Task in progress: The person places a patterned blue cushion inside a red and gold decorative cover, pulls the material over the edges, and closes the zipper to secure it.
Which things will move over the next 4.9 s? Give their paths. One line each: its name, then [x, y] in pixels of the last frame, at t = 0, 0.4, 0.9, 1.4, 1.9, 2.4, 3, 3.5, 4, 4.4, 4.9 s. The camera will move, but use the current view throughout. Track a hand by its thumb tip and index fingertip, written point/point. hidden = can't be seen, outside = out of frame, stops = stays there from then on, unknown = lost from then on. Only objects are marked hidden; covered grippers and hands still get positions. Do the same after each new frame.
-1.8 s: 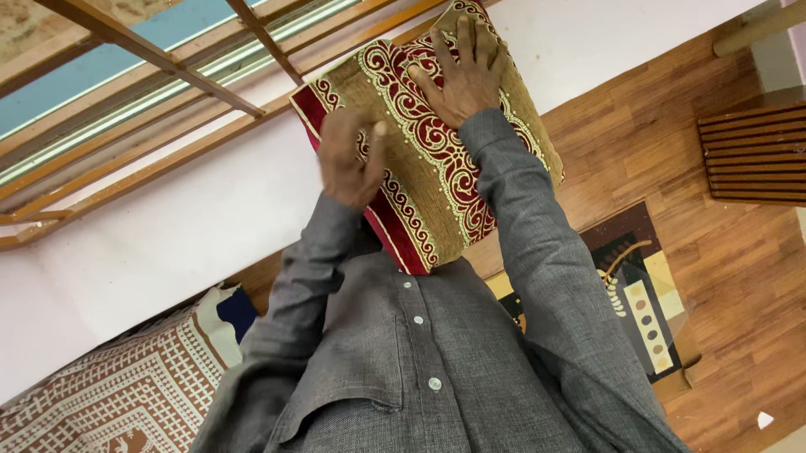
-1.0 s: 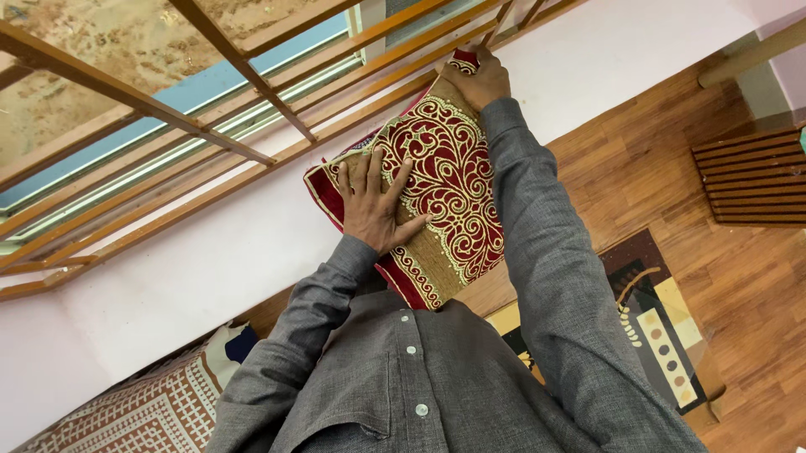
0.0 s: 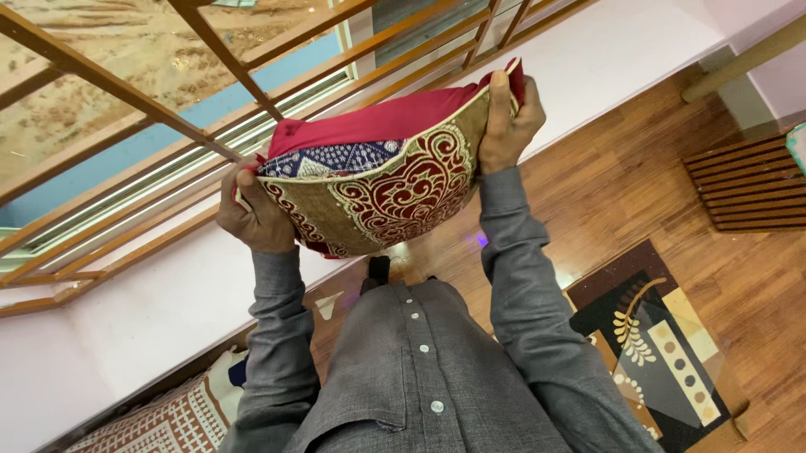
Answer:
cushion in red and gold cover: [384, 174] [386, 168] [398, 160] [397, 160] [400, 163] [394, 164] [387, 165] [388, 163] [384, 151] [378, 155] [382, 176]
left hand: [248, 169]/[257, 157] [287, 167]/[263, 144] [391, 156]/[393, 136] [386, 145]/[383, 139] [393, 156]/[393, 155] [350, 111]/[346, 122] [285, 108]/[279, 122] [304, 179]/[296, 181] [411, 195]/[380, 208] [332, 153]/[297, 171] [316, 189]/[242, 138]
right hand: [504, 77]/[494, 84] [499, 76]/[492, 90] [503, 88]/[496, 98] [502, 90]/[495, 98] [501, 92]/[495, 99] [499, 99]/[494, 110] [499, 100]/[493, 109] [505, 97]/[498, 98] [510, 87]/[502, 88] [499, 94]/[491, 105] [512, 81]/[509, 109]

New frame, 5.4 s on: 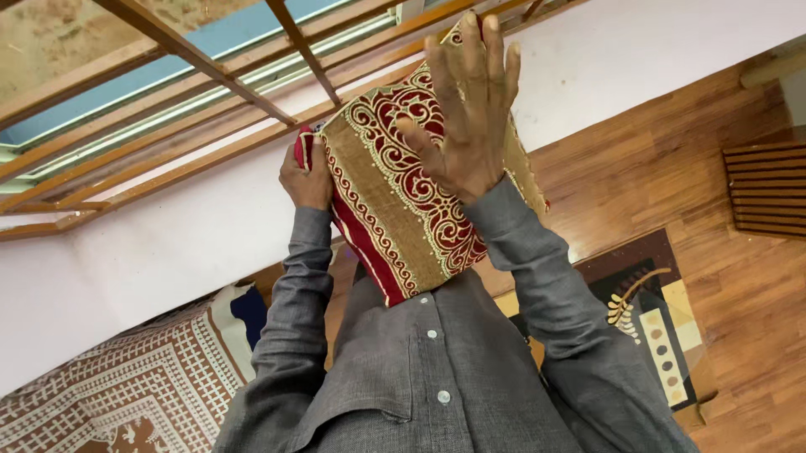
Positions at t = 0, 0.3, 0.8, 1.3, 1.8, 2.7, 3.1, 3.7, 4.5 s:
cushion in red and gold cover: [416, 170] [430, 171] [437, 176] [434, 172] [440, 169] [438, 205] [441, 203] [443, 197] [449, 189]
left hand: [316, 141]/[317, 148] [317, 138]/[292, 125] [429, 184]/[391, 131] [409, 186]/[354, 140] [413, 189]/[359, 142] [354, 131]/[338, 140] [436, 146]/[423, 107] [423, 141]/[410, 110] [409, 128]/[401, 103]
right hand: [405, 126]/[438, 62] [359, 156]/[366, 103] [472, 108]/[512, 50] [389, 142]/[395, 89] [381, 145]/[375, 101] [438, 158]/[442, 110] [442, 154]/[446, 111] [469, 142]/[472, 92] [497, 295]/[511, 244]

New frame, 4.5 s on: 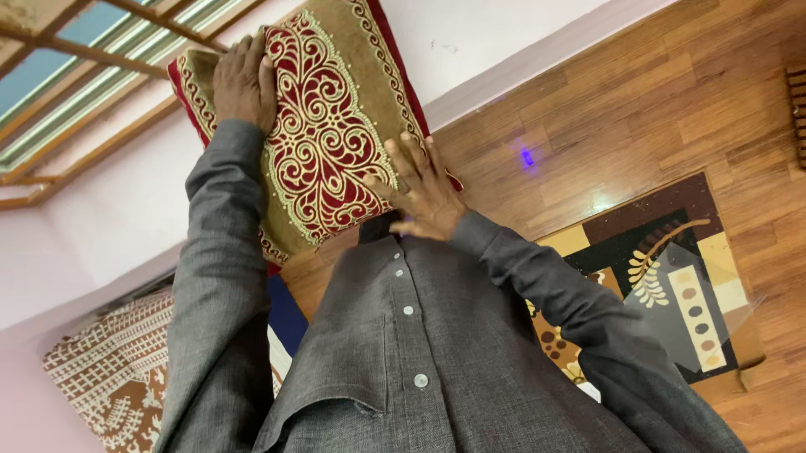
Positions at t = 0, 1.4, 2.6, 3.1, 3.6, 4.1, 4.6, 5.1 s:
cushion in red and gold cover: [315, 126] [367, 115] [186, 23] [156, 29] [191, 20] [190, 8] [179, 6] [179, 13]
left hand: [265, 61]/[258, 33] [276, 203]/[220, 122] [157, 114]/[76, 62] [105, 137]/[34, 68] [122, 12]/[96, 6] [99, 25]/[107, 28] [89, 30]/[103, 39] [210, 116]/[197, 116]
right hand: [388, 236]/[369, 178] [464, 115]/[463, 79] [274, 45]/outside [150, 1]/outside outside outside [221, 102]/[192, 84] [229, 98]/[215, 84]

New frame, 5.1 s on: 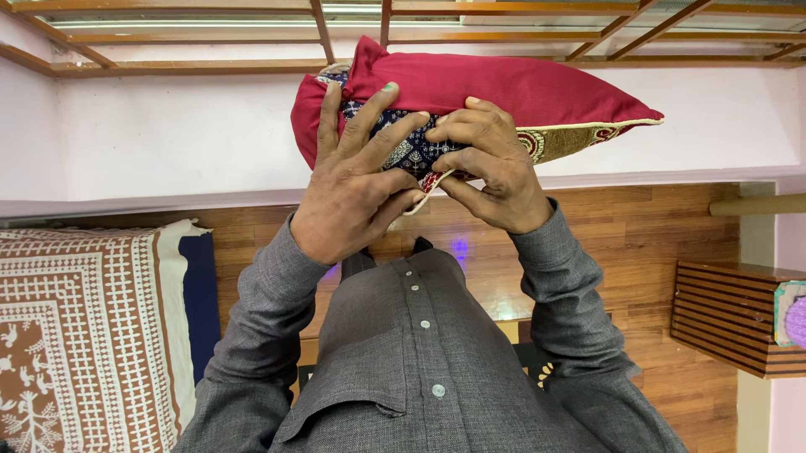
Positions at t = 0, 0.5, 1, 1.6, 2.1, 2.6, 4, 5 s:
cushion in red and gold cover: [453, 116] [455, 122] [456, 125] [454, 121] [461, 124] [459, 123] [466, 127] [477, 144]
left hand: [429, 195]/[411, 186] [430, 197]/[402, 188] [402, 175]/[388, 175] [383, 181]/[369, 178] [394, 172]/[395, 138] [439, 174]/[451, 140] [453, 190]/[438, 186] [383, 195]/[375, 177]
right hand: [433, 181]/[441, 172] [429, 182]/[439, 175] [433, 186]/[442, 180] [488, 163]/[495, 123] [473, 167]/[483, 146] [472, 169]/[485, 146] [501, 156]/[500, 156] [458, 204]/[470, 183]

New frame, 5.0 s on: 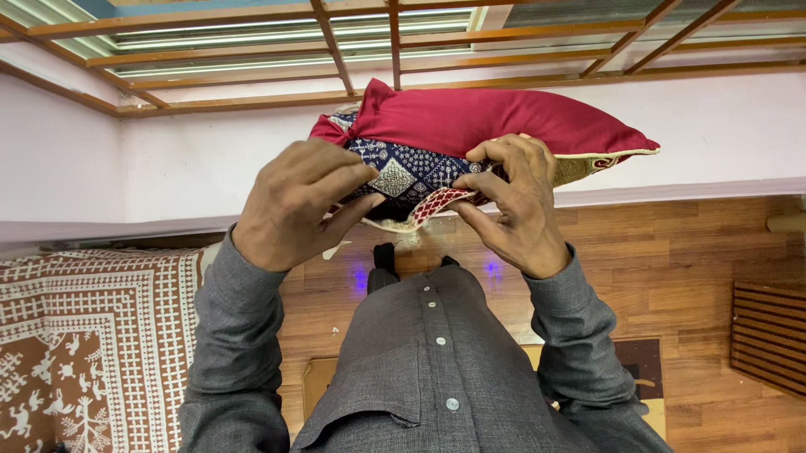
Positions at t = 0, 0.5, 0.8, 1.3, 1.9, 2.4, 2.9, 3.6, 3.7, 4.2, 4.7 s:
cushion in red and gold cover: [463, 148] [461, 154] [460, 150] [465, 131] [438, 189] [431, 201] [414, 205] [416, 191] [415, 188] [410, 190] [390, 183]
left hand: [374, 201]/[367, 184] [310, 165]/[325, 141] [314, 146]/[330, 132] [346, 141]/[334, 122] [287, 104]/[302, 136] [381, 109]/[371, 96] [402, 116]/[378, 131] [395, 97]/[378, 114] [396, 94]/[380, 115] [389, 104]/[375, 119] [353, 205]/[286, 182]
right hand: [450, 208]/[461, 187] [454, 204]/[467, 198] [456, 183]/[469, 177] [475, 184]/[527, 93] [532, 161]/[589, 118] [493, 132]/[533, 106] [430, 153]/[464, 92] [450, 138]/[478, 80] [430, 147]/[451, 97] [376, 190]/[380, 136] [363, 179]/[368, 129]

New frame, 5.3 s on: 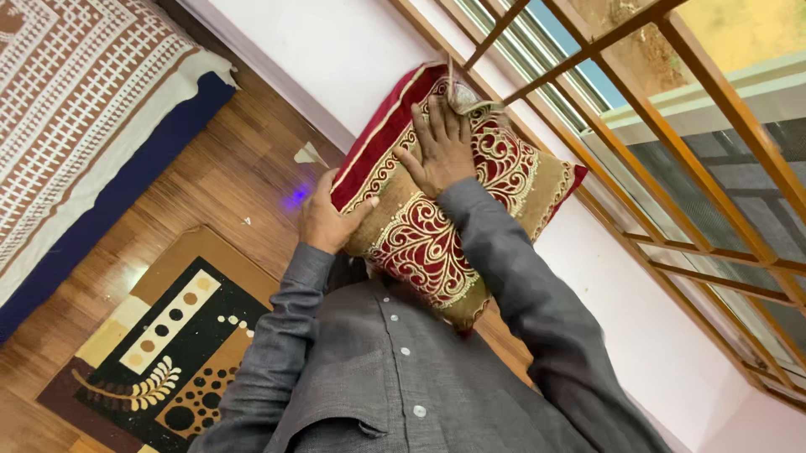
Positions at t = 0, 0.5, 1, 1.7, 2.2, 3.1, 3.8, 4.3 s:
cushion in red and gold cover: [447, 195] [446, 185] [448, 171] [453, 176] [448, 188] [438, 192] [408, 206] [408, 178]
left hand: [372, 197]/[335, 165] [367, 201]/[326, 163] [457, 168]/[457, 117] [454, 174]/[450, 115] [455, 167]/[450, 107] [432, 175]/[395, 91] [347, 232]/[316, 218] [416, 252]/[412, 241]
right hand: [390, 136]/[423, 73] [464, 176]/[506, 121] [455, 156]/[476, 114] [501, 179]/[534, 143] [489, 172]/[519, 136] [459, 147]/[474, 109] [436, 234]/[494, 176] [444, 118]/[450, 86]

